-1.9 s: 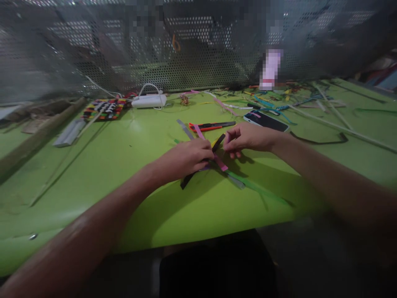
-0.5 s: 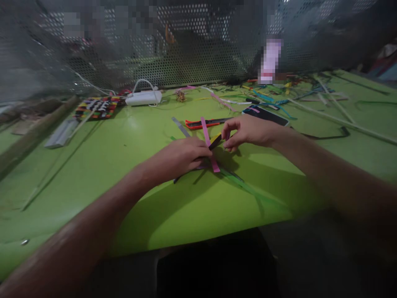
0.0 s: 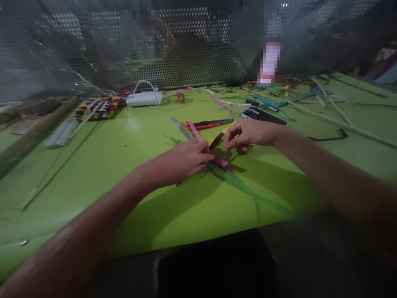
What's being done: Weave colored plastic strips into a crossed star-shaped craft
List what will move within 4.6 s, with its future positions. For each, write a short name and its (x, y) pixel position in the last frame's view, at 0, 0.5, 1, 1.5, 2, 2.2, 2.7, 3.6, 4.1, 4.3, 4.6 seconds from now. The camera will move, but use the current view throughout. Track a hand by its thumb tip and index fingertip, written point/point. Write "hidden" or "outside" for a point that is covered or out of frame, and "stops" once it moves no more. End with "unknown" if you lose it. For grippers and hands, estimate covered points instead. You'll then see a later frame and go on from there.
woven cross of colored plastic strips: (210, 157) (210, 157) (211, 157) (209, 155) (202, 154) (202, 154) (205, 156) (201, 153) stops
left hand: (208, 164)/(216, 162) (203, 158)/(218, 158) (206, 159)/(217, 158) (205, 156)/(213, 159) (196, 152)/(199, 155) (195, 156)/(201, 158) (199, 160)/(203, 163) (189, 154)/(199, 150) (191, 160)/(190, 152) (192, 158)/(197, 154) (193, 154)/(199, 151)
right hand: (223, 153)/(231, 147) (226, 149)/(233, 147) (229, 151)/(234, 145) (219, 144)/(219, 142) (213, 144)/(211, 146) (213, 141)/(210, 142) (217, 148)/(207, 147) (213, 151)/(209, 153) (211, 150)/(208, 155) (208, 149)/(206, 153) (207, 151)/(208, 154)

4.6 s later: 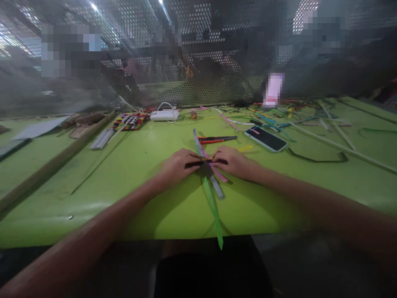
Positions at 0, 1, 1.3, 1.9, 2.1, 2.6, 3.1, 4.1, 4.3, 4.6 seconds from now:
left hand: (198, 165)/(203, 163) (202, 168)/(204, 165) (202, 166)/(203, 164) (198, 167)/(202, 165) (199, 167)/(202, 165) (199, 165)/(202, 167) (200, 167)/(203, 166) (201, 168)/(205, 163) (205, 171)/(205, 163) (210, 181)/(206, 161)
right hand: (211, 163)/(211, 166) (212, 165)/(206, 162) (210, 166)/(206, 163) (212, 165)/(204, 163) (211, 164)/(205, 163) (210, 167)/(207, 165) (207, 169)/(204, 162) stops

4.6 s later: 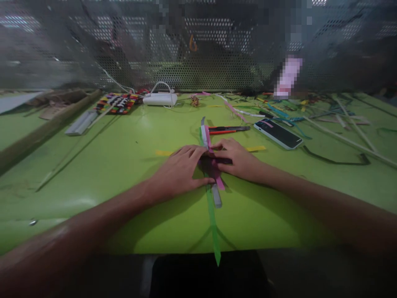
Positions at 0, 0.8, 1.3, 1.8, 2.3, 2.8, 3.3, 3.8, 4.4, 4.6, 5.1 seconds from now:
left hand: (214, 179)/(208, 155) (211, 168)/(206, 155) (205, 161)/(205, 155) (204, 159)/(205, 158) (201, 161)/(206, 158) (201, 160)/(202, 161) (202, 159)/(206, 159) stops
right hand: (211, 164)/(205, 158) (213, 165)/(209, 165) (212, 164)/(209, 165) (213, 165)/(207, 162) (211, 164)/(205, 152) (212, 162)/(208, 157) stops

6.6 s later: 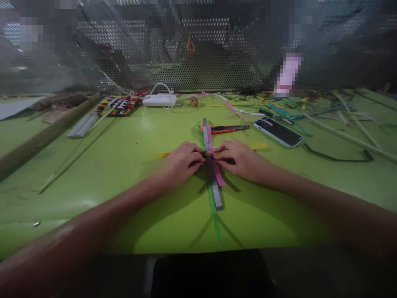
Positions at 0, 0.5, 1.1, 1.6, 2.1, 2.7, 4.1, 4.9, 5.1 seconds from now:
red and black utility knife: (227, 128) (227, 128) (227, 128) (227, 128) (227, 128) (227, 128) (227, 128) (245, 114) (248, 111)
left hand: (202, 162)/(205, 164) (203, 161)/(207, 163) (202, 162)/(206, 164) (202, 160)/(205, 163) (202, 161)/(207, 160) (200, 160)/(207, 161) (201, 155)/(207, 157) (181, 132)/(187, 133) (178, 127)/(184, 129)

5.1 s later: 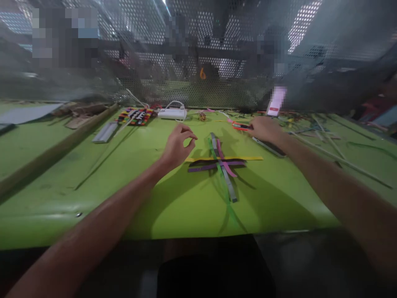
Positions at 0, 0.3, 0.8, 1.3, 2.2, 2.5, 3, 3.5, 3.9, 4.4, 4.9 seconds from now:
red and black utility knife: (247, 127) (241, 128) (234, 129) (218, 134) (223, 123) (231, 128) (237, 128) (234, 126) (228, 129) stops
left hand: (192, 138)/(197, 140) (193, 142)/(197, 144) (219, 132)/(227, 121) (208, 136)/(209, 131) (216, 129)/(214, 138) (222, 137)/(218, 142) (220, 139)/(219, 140) (225, 143)/(225, 147) (226, 133)/(225, 133) (233, 134)/(225, 135) (229, 121)/(228, 127)
right hand: (242, 127)/(252, 132) (241, 132)/(243, 131) (236, 134)/(234, 128) (230, 137)/(227, 137) (221, 138)/(221, 135) (224, 138)/(224, 137) (225, 139)/(225, 138) (223, 138)/(224, 137) (224, 142)/(223, 139) (222, 133)/(226, 141) (225, 132)/(232, 144)

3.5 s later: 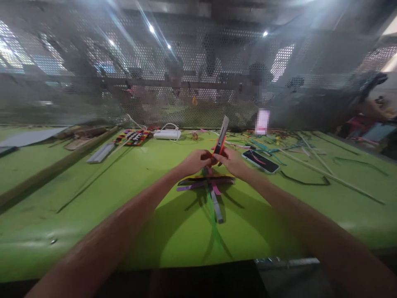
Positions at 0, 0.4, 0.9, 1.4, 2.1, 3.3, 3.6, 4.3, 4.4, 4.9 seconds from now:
red and black utility knife: (220, 144) (215, 147) (213, 149) (215, 148) (213, 149) (215, 150) (215, 149) (216, 149) (216, 149) (217, 154)
left hand: (213, 160)/(214, 164) (214, 150)/(213, 150) (219, 152)/(213, 152) (213, 140)/(214, 145) (206, 140)/(202, 137) (201, 139)/(193, 141) (202, 139)/(194, 140) (202, 140)/(196, 140) (201, 140)/(196, 140) (211, 144)/(202, 144)
right hand: (211, 155)/(213, 154) (212, 159)/(211, 156) (208, 151)/(214, 158) (212, 149)/(219, 161) (210, 154)/(214, 157) (215, 154)/(217, 157) (213, 154)/(217, 158) (214, 152)/(219, 158) (215, 152)/(219, 157) (211, 158)/(216, 163)

